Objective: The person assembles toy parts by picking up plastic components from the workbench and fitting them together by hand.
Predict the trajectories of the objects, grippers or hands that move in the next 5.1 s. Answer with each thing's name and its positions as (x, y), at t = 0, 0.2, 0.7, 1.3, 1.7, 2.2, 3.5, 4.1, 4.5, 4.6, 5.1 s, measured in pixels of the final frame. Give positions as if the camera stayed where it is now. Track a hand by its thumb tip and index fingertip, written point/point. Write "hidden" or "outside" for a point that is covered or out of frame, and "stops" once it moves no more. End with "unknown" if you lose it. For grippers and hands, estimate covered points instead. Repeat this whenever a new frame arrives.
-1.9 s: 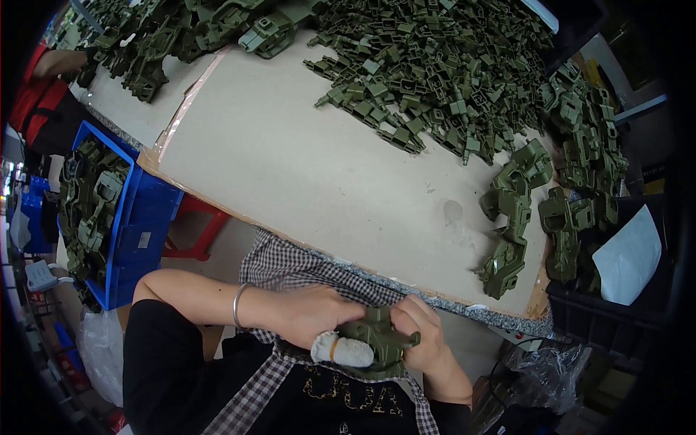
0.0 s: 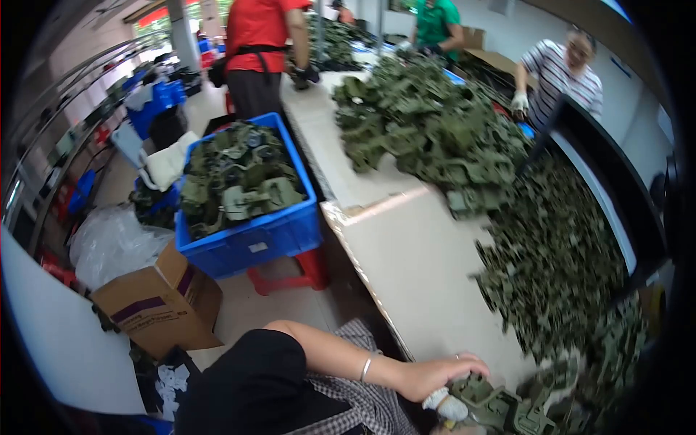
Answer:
green toy vehicle half shell: (503, 409) (476, 416) (479, 409) (484, 403) (482, 418) (479, 404) (460, 351) (468, 336) (470, 337) (471, 330) (458, 339)
green toy vehicle half shell: (540, 382) (540, 382) (540, 382) (540, 382) (540, 382) (540, 382) (497, 363) (487, 358) (488, 355) (489, 349) (478, 347)
left hand: (454, 407)/(489, 369) (445, 414)/(478, 378) (445, 406)/(464, 374) (443, 402)/(470, 370) (445, 411)/(474, 380) (442, 403)/(463, 374) (459, 349)/(476, 341) (473, 344)/(481, 342) (474, 350)/(481, 338) (472, 346)/(481, 335) (465, 344)/(481, 329)
right hand: outside (433, 430)/(439, 427) (414, 407)/(422, 401) (437, 395)/(449, 382) (428, 403)/(443, 393) (428, 399)/(437, 389) (427, 398)/(484, 392) (430, 387)/(479, 376) (433, 380)/(483, 375) (442, 379)/(493, 371) (438, 388)/(478, 369)

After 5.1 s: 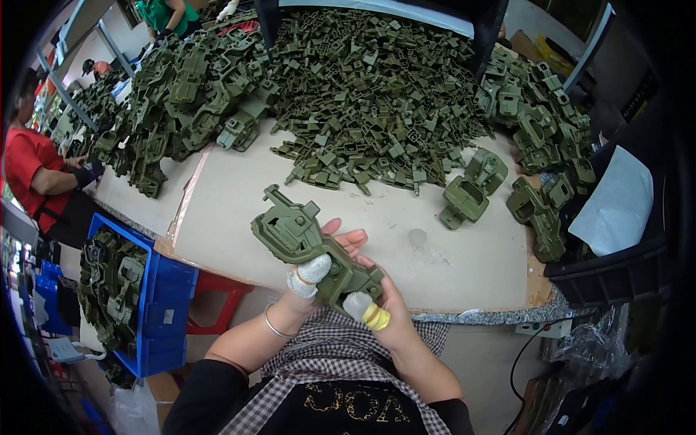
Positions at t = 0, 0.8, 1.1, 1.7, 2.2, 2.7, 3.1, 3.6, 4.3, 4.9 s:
green toy vehicle half shell: (316, 252) (337, 276) (364, 266) (369, 262) (364, 263) (235, 100) (186, 84) hidden hidden hidden
green toy vehicle half shell: (329, 248) (383, 266) (371, 251) (361, 247) (357, 250) (237, 87) (194, 81) hidden hidden hidden
green toy vehicle half shell: (468, 185) (468, 185) (468, 185) (468, 185) (468, 185) (468, 185) (468, 185) (466, 230) (338, 297) (394, 270)
green toy vehicle half shell: (481, 192) (481, 192) (481, 192) (481, 192) (481, 192) (481, 192) (481, 192) (485, 229) (362, 290) (412, 255)
left hand: (318, 255)/(335, 221) (364, 270)/(373, 253) (341, 250)/(354, 220) (335, 266)/(340, 238) (341, 274)/(346, 244) (188, 137)/(197, 126) (179, 126)/(188, 123) (377, 274)/(380, 239) (335, 316)/(329, 233) (391, 312)/(392, 256)
right hand: (348, 304)/(373, 254) (376, 289)/(382, 247) (397, 279)/(402, 236) (370, 264)/(366, 232) (370, 265)/(368, 239) (429, 271)/(454, 225) (452, 238)/(484, 204) (455, 246)/(473, 234) (385, 331)/(387, 326) (394, 295)/(408, 261)

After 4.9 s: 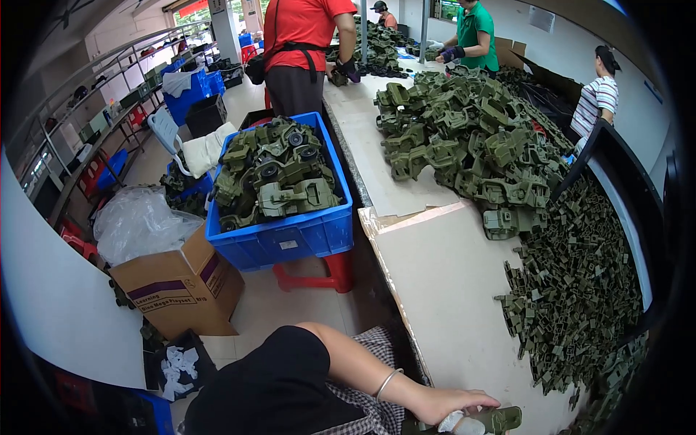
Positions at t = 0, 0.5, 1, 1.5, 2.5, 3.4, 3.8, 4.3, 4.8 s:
green toy vehicle half shell: (492, 420) (455, 418) (418, 387) (428, 380) (413, 431) outside outside (464, 419) (472, 346)
green toy vehicle half shell: (505, 421) outside outside stops
small green plastic insert: hidden hidden hidden (459, 391) outside hidden hidden (492, 412) (498, 349)
left hand: outside/(494, 410) (451, 407)/(480, 387) (441, 352)/(445, 387) (455, 349)/(455, 383) outside/(444, 411) outside outside/(406, 434) (434, 411)/(460, 396) (450, 337)/(457, 360)
right hand: (466, 431)/(492, 420) outside (508, 381)/(525, 373) (461, 414)/(470, 402) outside outside outside outside/(480, 426) (524, 403)/(533, 400)

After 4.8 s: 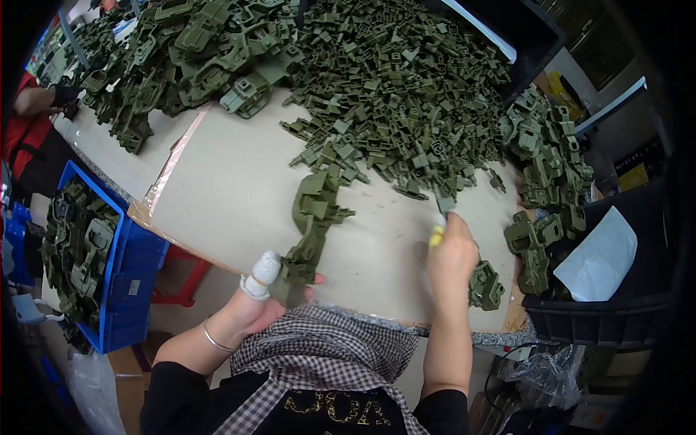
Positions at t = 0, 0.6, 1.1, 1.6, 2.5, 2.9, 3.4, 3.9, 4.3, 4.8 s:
green toy vehicle half shell: (310, 234) (414, 342) (421, 326) (412, 288) (333, 258) (334, 276) (342, 247) (340, 250) (347, 247) (321, 262)
green toy vehicle half shell: (485, 283) (485, 283) (485, 283) (485, 283) (435, 288) (376, 282) (379, 265) (377, 265) (382, 260) (348, 268)
small green plastic insert: (340, 214) hidden hidden hidden (358, 224) hidden hidden hidden hidden hidden
small green plastic insert: (445, 202) hidden hidden (383, 331) (361, 306) hidden hidden hidden hidden hidden
left hand: (270, 252)/(312, 257) (358, 365)/(374, 297) (380, 357)/(377, 308) (377, 324)/(368, 277) (306, 253)/(346, 243) (319, 288)/(352, 248) (349, 266)/(360, 243) (353, 266)/(363, 241) (357, 266)/(361, 242) (333, 263)/(356, 239)
right hand: (437, 230)/(445, 220) (374, 373)/(373, 359) (362, 372)/(365, 356) (344, 317)/(347, 299) (405, 326)/(442, 293) (338, 340)/(396, 298) (346, 317)/(394, 277) (346, 316)/(396, 275) (350, 311)/(401, 272) (352, 320)/(385, 270)

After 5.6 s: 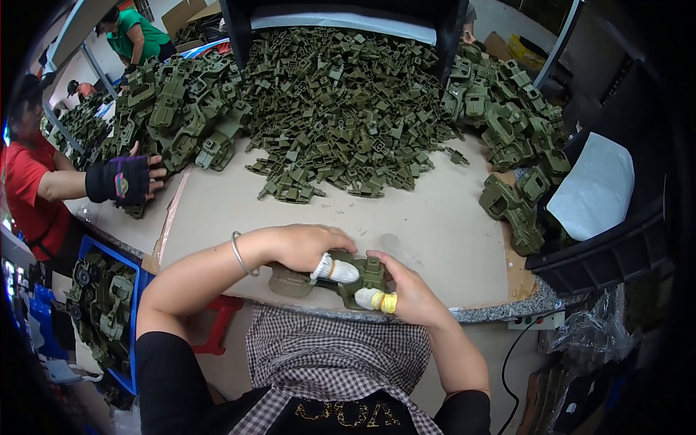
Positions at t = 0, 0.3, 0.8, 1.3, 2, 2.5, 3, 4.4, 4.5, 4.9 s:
green toy vehicle half shell: (324, 278) (326, 281) (347, 269) (344, 265) (346, 267) (345, 269) (350, 270) hidden hidden hidden
green toy vehicle half shell: (364, 268) (368, 265) (350, 253) (329, 248) (328, 248) (322, 246) (329, 249) hidden hidden hidden
green toy vehicle half shell: (507, 215) (507, 215) (507, 215) (507, 215) (507, 215) (507, 215) (507, 215) (477, 201) (428, 219) (336, 285)
green toy vehicle half shell: (519, 211) (519, 211) (519, 211) (519, 211) (519, 211) (519, 211) (519, 211) (487, 199) (442, 214) (359, 286)
left hand: (344, 276)/(357, 248) (350, 280)/(356, 262) (307, 260)/(319, 229) (313, 272)/(319, 243) (318, 276)/(323, 244) (318, 279)/(322, 251) (322, 276)/(328, 247) (275, 228)/(283, 210) (310, 257)/(315, 227) (334, 310)/(332, 263)
right hand: (365, 296)/(370, 253) (364, 299)/(368, 256) (382, 282)/(384, 242) (342, 267)/(338, 239) (342, 271)/(341, 238) (343, 275)/(339, 242) (347, 276)/(343, 242) (477, 214)/(499, 192) (436, 238)/(452, 203) (344, 318)/(370, 259)

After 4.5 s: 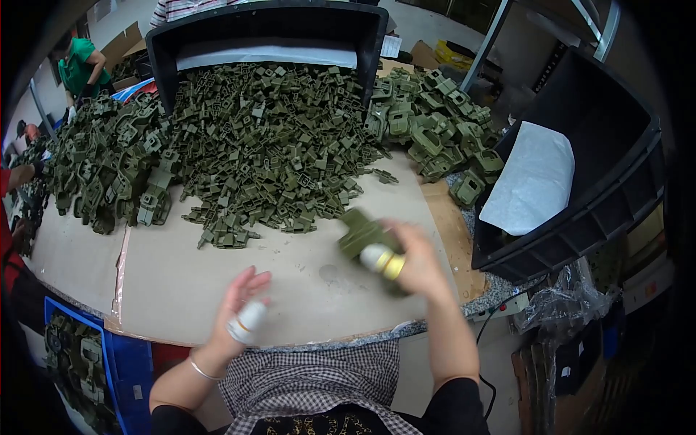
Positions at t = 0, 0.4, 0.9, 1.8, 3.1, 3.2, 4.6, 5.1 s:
green toy vehicle half shell: (364, 246) (285, 325) (228, 335) (263, 340) (314, 354) (312, 352) (317, 364) (243, 299)
green toy vehicle half shell: (378, 238) (308, 321) (415, 238) (400, 245) stops
small green plastic insert: hidden hidden hidden (287, 314) hidden hidden hidden (256, 273)
left hand: (256, 301)/(256, 271) (289, 348)/(279, 303) (190, 307)/(218, 295) (237, 319)/(279, 320) (294, 377)/(303, 331) (297, 375)/(302, 329) (303, 384)/(308, 351) (219, 321)/(256, 317)
right hand: (376, 262)/(387, 225) (299, 354)/(311, 296) (407, 253)/(429, 224) (310, 322)/(305, 309) (337, 359)/(328, 342) (336, 356)/(327, 338) (323, 359)/(319, 345) (343, 237)/(345, 222)

